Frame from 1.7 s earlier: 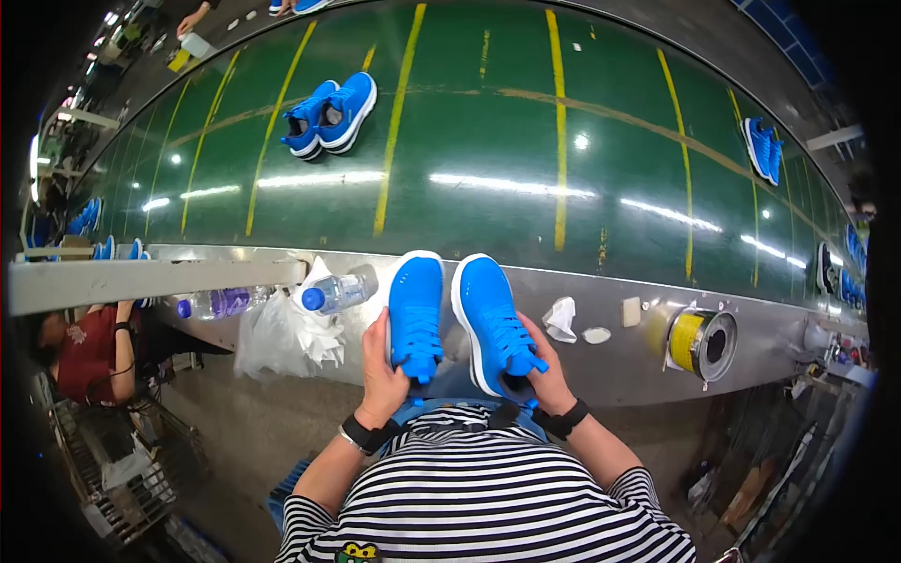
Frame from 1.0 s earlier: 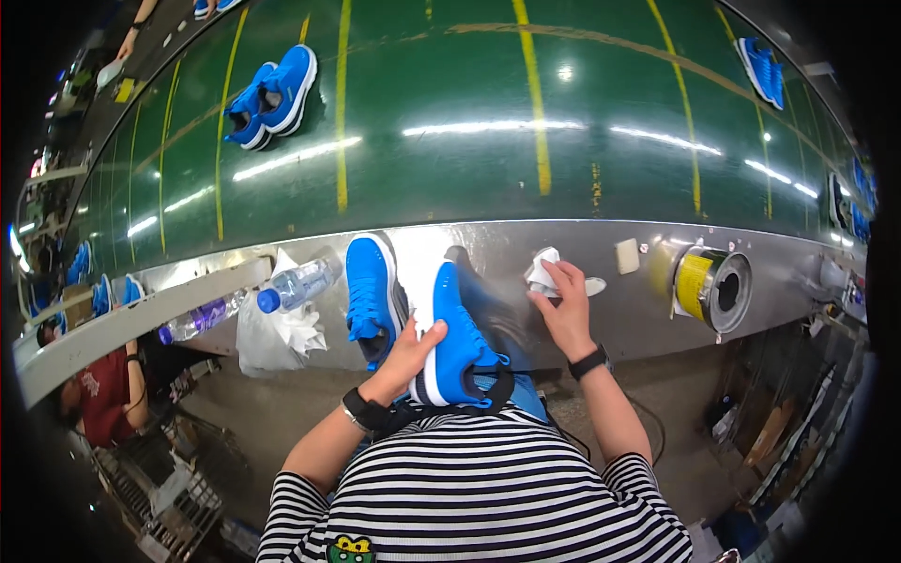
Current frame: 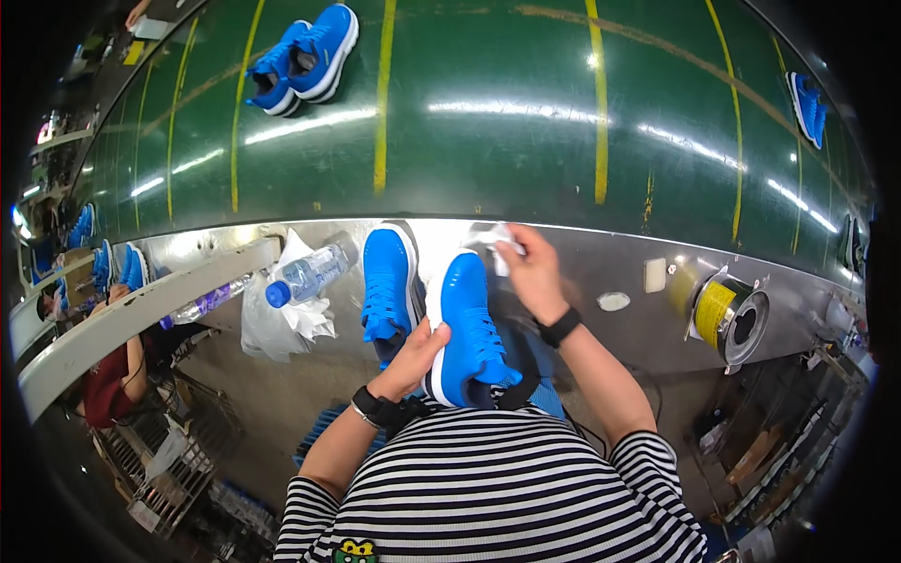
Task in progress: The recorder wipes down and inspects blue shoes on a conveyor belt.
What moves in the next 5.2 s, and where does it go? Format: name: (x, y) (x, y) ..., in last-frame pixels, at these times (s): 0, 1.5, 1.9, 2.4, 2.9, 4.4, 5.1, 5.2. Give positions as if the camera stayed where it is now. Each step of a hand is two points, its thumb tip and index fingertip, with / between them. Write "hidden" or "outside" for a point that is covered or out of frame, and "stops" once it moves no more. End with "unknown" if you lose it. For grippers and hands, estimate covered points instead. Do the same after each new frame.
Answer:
blue sneaker with white sole: (390, 291) (390, 291) (401, 274) (420, 250) (425, 256) (691, 115) (711, 127) (711, 127)
blue sneaker with white sole: (470, 332) (478, 269) (467, 266) (493, 229) (507, 254) (727, 126) (744, 152) (744, 152)
blue sneaker with white sole: (279, 68) (279, 68) (279, 68) (279, 68) (279, 68) (279, 68) (354, 87) (376, 130)
blue sneaker with white sole: (324, 53) (324, 53) (324, 53) (324, 53) (324, 53) (324, 53) (410, 86) (438, 135)
white wiping cloth: (498, 243) (549, 287) stops
left hand: (449, 322)/(455, 308) (407, 342)/(399, 307) (391, 302)/(389, 268) (396, 228)/(426, 243) (418, 308)/(378, 247) (423, 236)/(401, 185) (400, 145)/(383, 122) (418, 208)/(403, 185)
right hand: (500, 245)/(502, 230) (481, 320)/(503, 276) (486, 290)/(483, 253) (514, 234)/(505, 214) (511, 295)/(535, 232) (691, 172)/(702, 152) unknown

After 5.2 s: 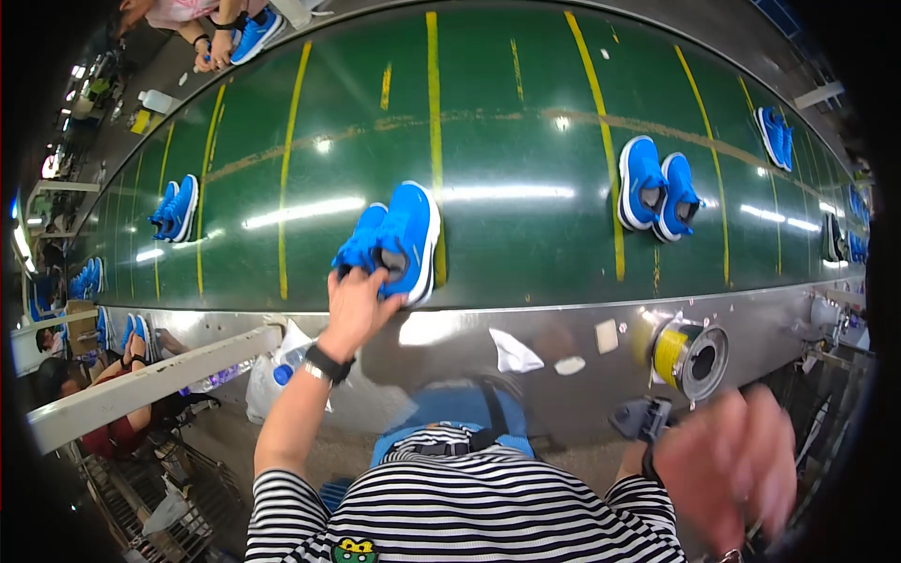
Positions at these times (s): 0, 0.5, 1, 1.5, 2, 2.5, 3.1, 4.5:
blue sneaker with white sole: (362, 242) (384, 375) (378, 374) (367, 402) (363, 406) (373, 391) (390, 375) (381, 423)
blue sneaker with white sole: (410, 242) (433, 365) (433, 359) (434, 390) (442, 388) (432, 364) (442, 363) (442, 363)
white wiping cloth: (515, 353) (537, 339) (537, 354) (537, 354) (537, 354) (537, 354) (533, 335) (550, 404)
left hand: (400, 300)/(387, 281) (421, 432)/(420, 409) (386, 392)/(385, 375) (380, 409)/(382, 396) (373, 409)/(353, 376) (399, 405)/(354, 369) (375, 371)/(367, 355) (376, 396)/(382, 383)
right hand: outside/(770, 521) (553, 351)/(554, 332) (452, 377)/(459, 339) (460, 398)/(460, 357) (461, 403)/(467, 355) (451, 398)/(458, 355) (547, 344)/(552, 328) (558, 391)/(558, 373)

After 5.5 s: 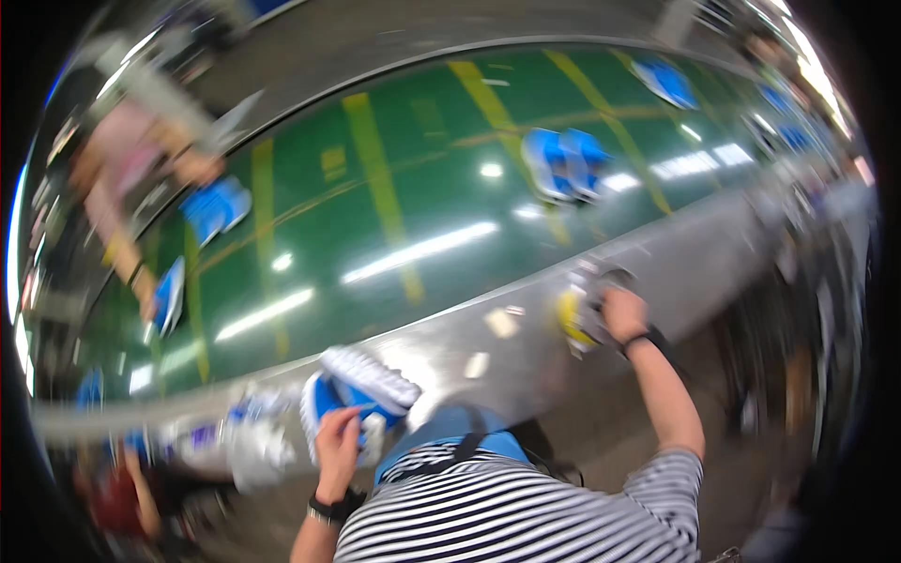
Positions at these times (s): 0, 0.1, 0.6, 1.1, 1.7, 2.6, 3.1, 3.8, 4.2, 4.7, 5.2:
blue sneaker with white sole: (332, 415) (323, 416) (358, 409) (344, 426) (356, 444) (364, 436) (365, 433) (370, 444) (374, 442) (374, 432) (369, 422)
white wiping cloth: hidden hidden hidden (354, 376) (302, 417) (321, 416) (321, 399) (307, 425) (313, 424) (317, 420) (325, 411)
left hand: (354, 421)/(357, 411) (361, 422)/(363, 411) (351, 415)/(342, 411) (331, 430)/(350, 415) (340, 442)/(351, 425) (348, 432)/(355, 416) (350, 432)/(357, 418) (346, 428)/(356, 415) (347, 428)/(356, 416) (347, 421)/(359, 414) (344, 416)/(360, 410)
right hand: (607, 304)/(606, 304) (616, 302)/(616, 299) (600, 285)/(607, 274) (384, 358)/(379, 341) (327, 411)/(326, 404) (344, 400)/(341, 394) (342, 391)/(341, 385) (336, 417)/(329, 414) (340, 408)/(334, 404) (346, 404)/(340, 403) (345, 384)/(339, 383)

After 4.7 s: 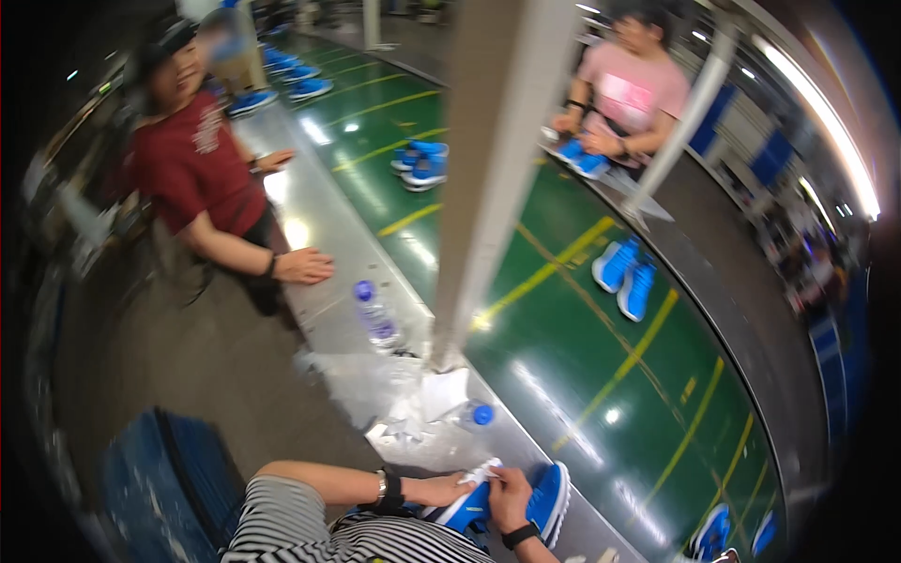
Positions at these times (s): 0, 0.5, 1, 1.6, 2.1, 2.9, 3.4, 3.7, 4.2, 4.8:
blue sneaker with white sole: (467, 504) (481, 499) (474, 505) (494, 488) (511, 472) (559, 431) (564, 431) (561, 428) (554, 438) (526, 467)
white wiping cloth: (486, 472) (491, 468) (490, 481) (511, 476) (536, 479) (542, 512) (564, 500) (572, 511) (591, 496) (607, 496)
left hand: (475, 483)/(465, 475) (484, 482)/(474, 478) (484, 484)/(487, 477) unknown
right hand: (494, 476)/(493, 471) (507, 464)/(506, 458) (489, 485)/(489, 480) (510, 483)/(512, 478) (528, 489)/(531, 480) (531, 518)/(535, 510) (552, 502)/(560, 495) (562, 513)/(568, 508) (580, 501)/(587, 497) (597, 498)/(602, 494)

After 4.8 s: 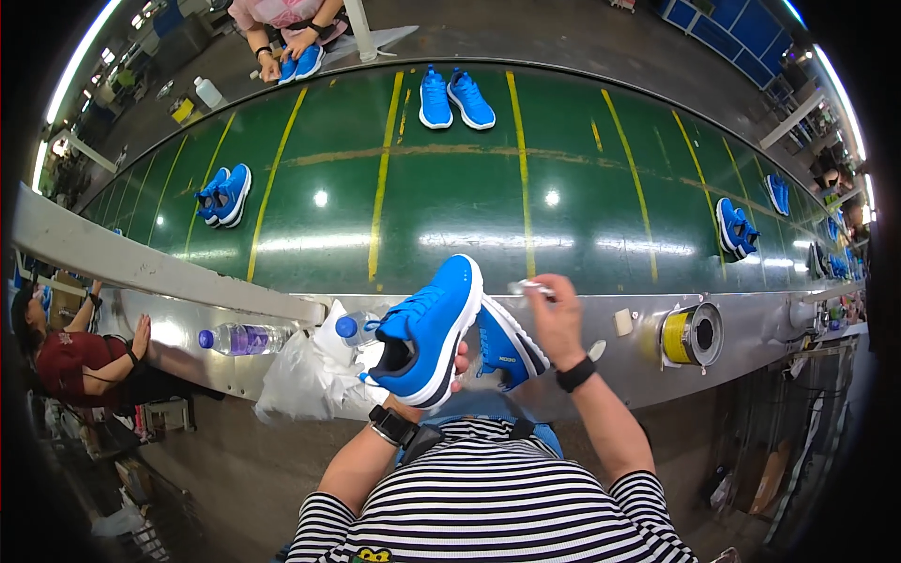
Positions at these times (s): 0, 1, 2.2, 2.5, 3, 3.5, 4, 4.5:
blue sneaker with white sole: (427, 332) (433, 360) (437, 357) (410, 372) (432, 417) (435, 445) stops
blue sneaker with white sole: (507, 342) (519, 334) (509, 337) (482, 361) (487, 344) stops
white wiping cloth: (528, 289) (551, 311) (551, 311) (551, 311) (530, 326) (468, 391) (482, 393) (501, 382)
left hand: (401, 330)/(453, 327) (399, 358)/(427, 355) (407, 359)/(427, 351) (383, 362)/(408, 363) (413, 375)/(433, 393) (444, 401)/(445, 424) (441, 407)/(443, 426) (437, 406)/(443, 426)
right hand: (527, 295)/(529, 288) (534, 361)/(526, 327) (548, 343)/(509, 335) (509, 371)/(507, 348) (527, 319)/(521, 315) (470, 398)/(469, 395) (485, 403)/(486, 400) (499, 390)/(495, 387)

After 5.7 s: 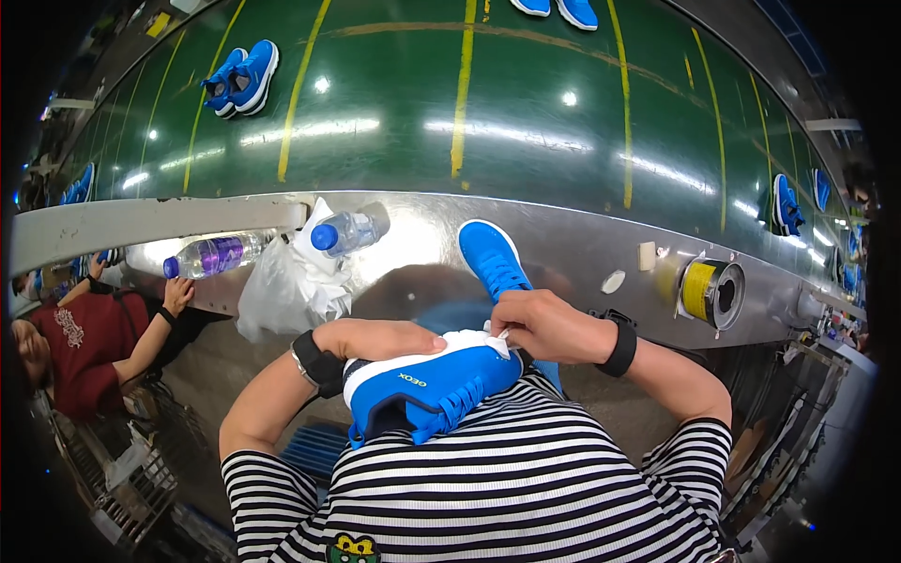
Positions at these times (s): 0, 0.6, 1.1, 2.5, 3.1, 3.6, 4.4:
white wiping cloth: (491, 339) (476, 339) (495, 339) (478, 329) (508, 334) (495, 336) (518, 297)
right hand: (506, 334)/(498, 330) (488, 343)/(490, 336) (498, 342)/(502, 340) (483, 342)/(479, 322) (502, 348)/(500, 336) (492, 345)/(492, 334) (518, 305)/(514, 296)

